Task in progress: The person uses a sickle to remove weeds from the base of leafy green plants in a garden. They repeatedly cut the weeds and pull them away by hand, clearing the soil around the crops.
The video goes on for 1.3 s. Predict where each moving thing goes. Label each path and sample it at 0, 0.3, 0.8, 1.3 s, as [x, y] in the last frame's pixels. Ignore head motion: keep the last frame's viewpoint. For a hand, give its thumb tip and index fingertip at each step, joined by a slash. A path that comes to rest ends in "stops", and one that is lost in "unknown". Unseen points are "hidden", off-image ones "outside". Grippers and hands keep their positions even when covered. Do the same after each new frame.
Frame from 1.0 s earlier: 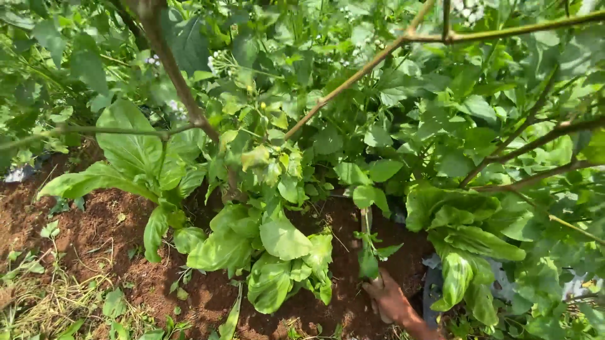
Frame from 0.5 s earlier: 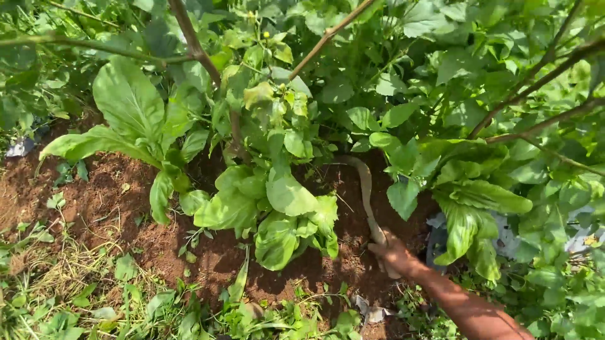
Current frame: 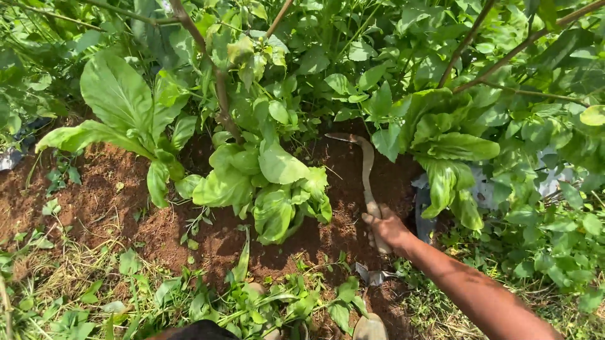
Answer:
left hand: [221, 316]/[215, 308] [282, 249]/[280, 228] [290, 180]/[288, 172] [287, 197]/[304, 186]

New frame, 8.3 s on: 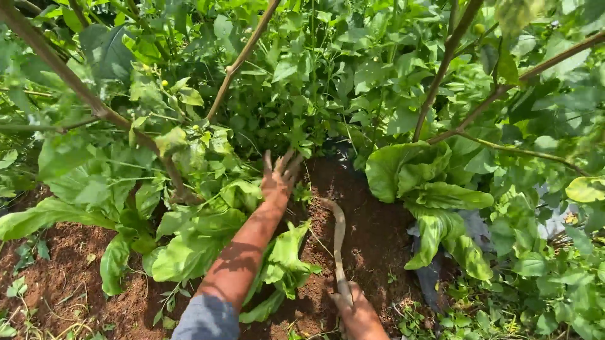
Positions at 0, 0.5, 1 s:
curved sickle with wooden handle: [338, 253] [355, 218] [332, 246]
small clump of green weeds: [302, 193] [298, 203] [299, 210]
left hand: [259, 178]/[271, 160] [264, 193]/[260, 197] [283, 212]/[278, 221]
right hand: [336, 288]/[341, 284] [351, 257]/[350, 249] [344, 273]/[341, 267]

